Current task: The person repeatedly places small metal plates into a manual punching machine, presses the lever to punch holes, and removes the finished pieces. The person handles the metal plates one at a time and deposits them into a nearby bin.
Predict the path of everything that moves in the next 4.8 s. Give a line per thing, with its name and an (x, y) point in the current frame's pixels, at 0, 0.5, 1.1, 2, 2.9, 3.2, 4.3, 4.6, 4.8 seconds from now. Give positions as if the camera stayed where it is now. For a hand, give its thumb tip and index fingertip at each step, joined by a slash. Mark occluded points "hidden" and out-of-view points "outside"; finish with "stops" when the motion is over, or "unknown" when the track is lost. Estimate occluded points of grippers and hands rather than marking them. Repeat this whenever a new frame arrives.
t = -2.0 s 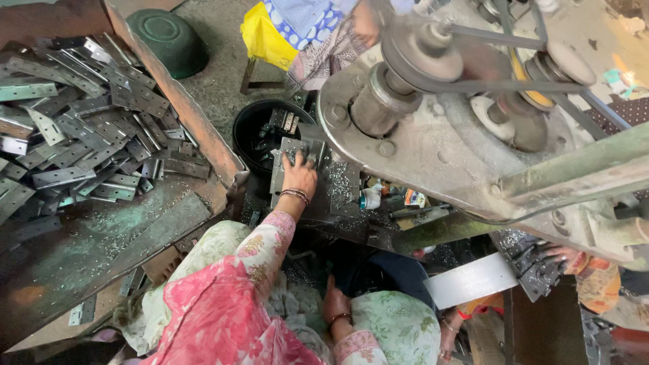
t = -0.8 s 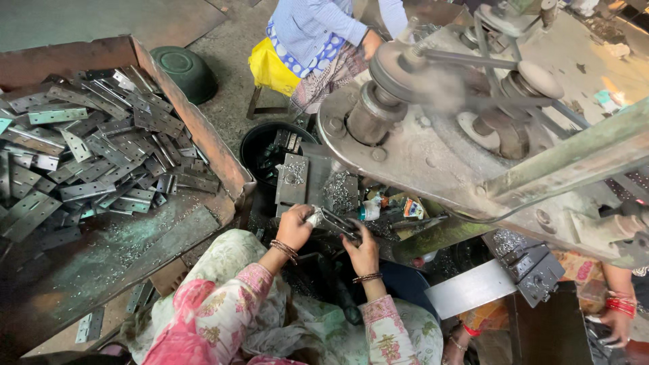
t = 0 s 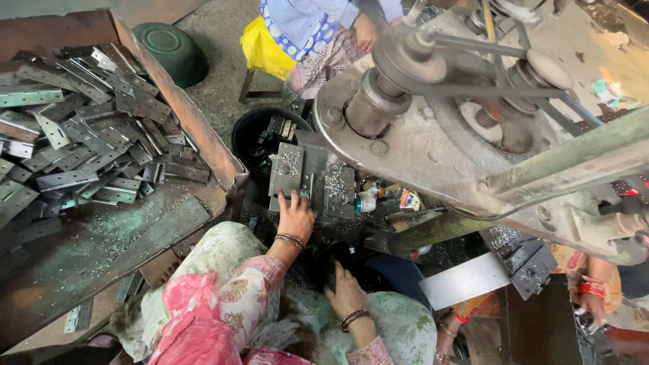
press lever with dark grip: (332, 272) (331, 272) (327, 281) (323, 285) (322, 283) (329, 277) (351, 271) (353, 276) (347, 276)
steel hinge plate: (311, 193) (311, 192) (312, 190) (313, 183) (314, 169) (316, 161) stops
steel hinge plate: (187, 168) (187, 168) (187, 168) (187, 168) (187, 168) (187, 168) (194, 173) (202, 176) (201, 186)
left hand: (312, 216)/(305, 213) (311, 213)/(305, 212) (309, 209)/(306, 203) (308, 204)/(307, 197) (311, 190)/(307, 187) (315, 179)/(311, 175) (197, 174)/(177, 157) (193, 167)/(173, 155) (199, 183)/(183, 175)
right hand: (326, 288)/(336, 261) (324, 294)/(336, 269) (321, 294)/(334, 271) (320, 295)/(334, 273) (318, 294)/(334, 271) (320, 296)/(334, 273) (357, 295)/(367, 265) (358, 300)/(367, 270) (353, 299)/(362, 269)

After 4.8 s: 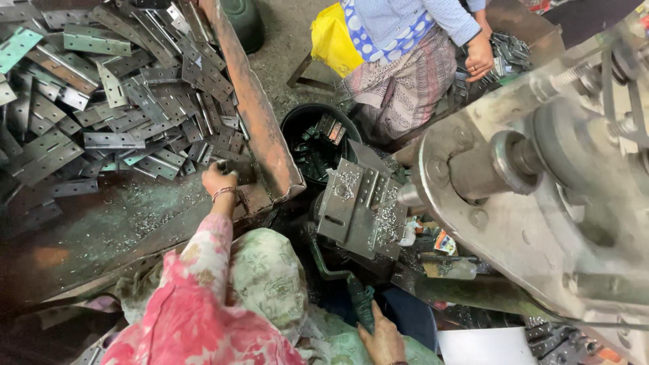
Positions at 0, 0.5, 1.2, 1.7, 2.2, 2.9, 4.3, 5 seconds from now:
press lever with dark grip: (361, 302) (344, 288) (340, 291) (334, 300) (330, 304) (332, 303) (340, 290) hidden
steel hinge plate: (237, 170) (335, 217) (349, 201) (351, 201) (356, 192) (358, 184) (345, 227) (351, 218)
left hand: (235, 166)/(221, 154) (313, 233)/(324, 224) (338, 229)/(333, 223) (337, 225)/(336, 215) (338, 215)/(340, 203) (345, 203)/(344, 196) (330, 249)/(334, 237) (334, 219)/(338, 198)
right hand: (359, 326)/(375, 297) (340, 312)/(356, 284) (331, 309)/(349, 286) (327, 314)/(345, 291) (326, 313)/(348, 292) (324, 312)/(346, 290) (336, 303)/(352, 284) (352, 244)/(360, 226)

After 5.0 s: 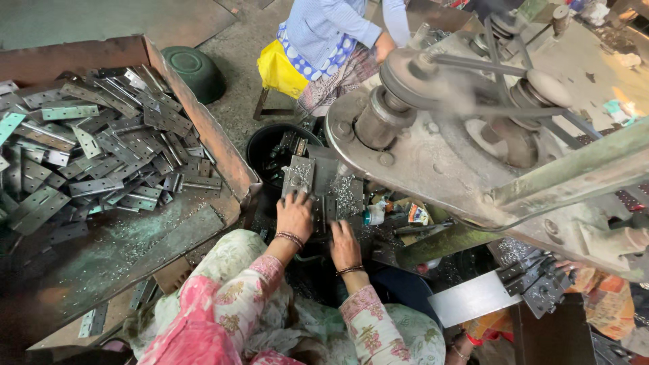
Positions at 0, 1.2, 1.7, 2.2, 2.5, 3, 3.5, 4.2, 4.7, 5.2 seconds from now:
press lever with dark grip: hidden (330, 299) (341, 288) (341, 286) (331, 300) (335, 303) (350, 286) (366, 286) (352, 282) (339, 277)
steel hinge plate: (324, 212) (323, 199) (325, 191) (324, 186) (325, 183) (326, 173) stops
steel hinge plate: (202, 182) (202, 182) (202, 182) (202, 182) (202, 182) (202, 182) (202, 182) (205, 190) (198, 201) (314, 188)
left hand: (311, 218)/(310, 199) (318, 225)/(314, 214) (320, 216)/(318, 208) (319, 208)/(316, 203) (319, 204)/(316, 199) (325, 191)/(321, 188) (307, 205)/(308, 192) (201, 185)/(179, 182) (194, 198)/(177, 184) (315, 192)/(316, 173)
right hand: (334, 237)/(336, 218) (328, 308)/(344, 284) (331, 308)/(344, 286) (332, 309)/(344, 286) (329, 309)/(346, 287) (329, 311)/(345, 289) (346, 307)/(358, 280) (368, 309)/(377, 279) (353, 302)/(363, 276) (335, 293)/(345, 268)

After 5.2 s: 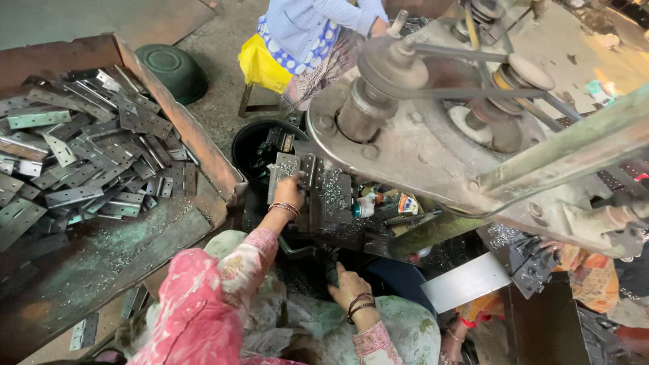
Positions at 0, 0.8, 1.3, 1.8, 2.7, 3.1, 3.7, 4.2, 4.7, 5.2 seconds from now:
press lever with dark grip: (333, 272) (333, 281) (336, 278) (328, 293) (338, 276) (328, 293) (329, 294) (329, 293) (335, 283) (328, 290)
steel hinge plate: (302, 185) (311, 196) (312, 193) (314, 193) (316, 179) (316, 175) (317, 168) stops
left hand: (304, 188)/(304, 169) (312, 219)/(306, 216) (314, 224)/(310, 218) (314, 222)/(309, 219) (312, 203)/(309, 199) (314, 200)/(311, 197) (313, 188)/(311, 183) stops
right hand: (330, 288)/(338, 262) (328, 301)/(340, 275) (331, 300)/(342, 279) (329, 300)/(342, 279) (332, 302)/(344, 281) (325, 302)/(342, 278) (329, 304)/(344, 280) (326, 307)/(342, 282) (332, 301)/(344, 281) (323, 305)/(338, 278)

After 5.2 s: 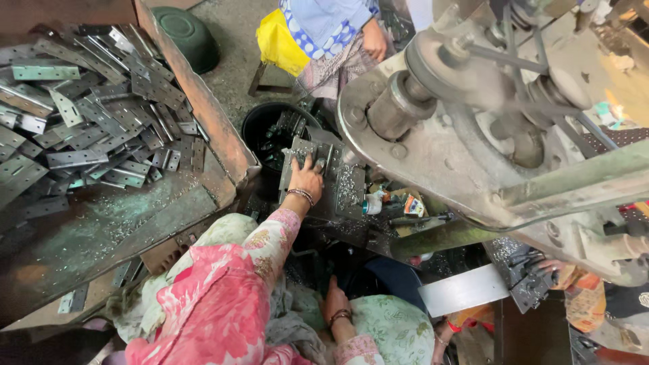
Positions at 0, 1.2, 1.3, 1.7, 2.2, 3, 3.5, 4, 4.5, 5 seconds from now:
press lever with dark grip: (324, 282) (341, 289) (341, 289) (333, 285) (325, 281) (322, 285) (322, 287) (330, 277) (334, 282) (352, 268)
steel hinge plate: (329, 160) (351, 212) (343, 204) (325, 194) (322, 186) (324, 179) (325, 168) (326, 159) stops
left hand: (321, 182)/(319, 174) (322, 204)/(324, 194) (317, 197)/(318, 186) (314, 221)/(311, 212) (315, 212)/(311, 210) (315, 201)/(312, 197) (318, 188)/(313, 185) (323, 177)/(318, 174) (315, 195)/(316, 188) (192, 196)/(187, 181)
right hand: (317, 296)/(334, 271) (353, 222)/(363, 214) (350, 217)/(361, 209) (322, 239)/(327, 216) (319, 296)/(336, 268) (315, 294)/(333, 273) (316, 295)/(334, 271) (321, 293)/(335, 274) (326, 295)/(342, 268) (358, 291)/(368, 263)

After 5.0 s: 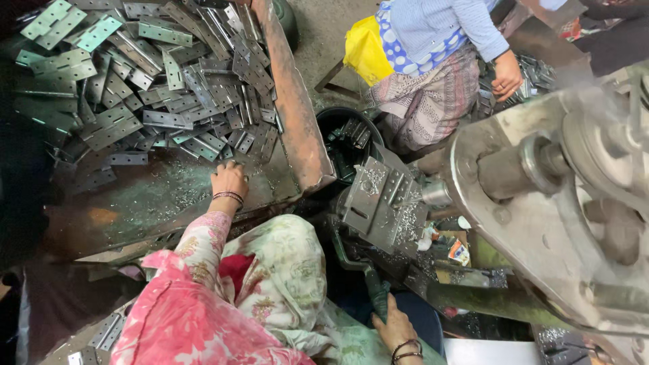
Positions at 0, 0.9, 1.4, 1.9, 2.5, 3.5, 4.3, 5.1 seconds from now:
press lever with dark grip: (377, 293) (370, 293) (363, 287) (359, 284) (341, 297) (349, 295) (342, 300) (340, 300)
steel hinge plate: (268, 144) (258, 161) (368, 213) (366, 207) (372, 197) (374, 193) (378, 187) (383, 180)
left hand: (247, 176)/(246, 161) (254, 160)/(241, 145) (364, 247)/(371, 238) (363, 234)/(373, 220) (361, 227)/(367, 216) (364, 218)/(359, 212) (367, 204)/(362, 201) (372, 193)/(369, 189)
right hand: (375, 317)/(392, 292) (368, 318)/(386, 294) (353, 301)/(370, 279) (349, 297)/(367, 277) (333, 305)/(352, 286) (340, 306)/(356, 290) (333, 307)/(353, 291) (327, 307)/(351, 290)

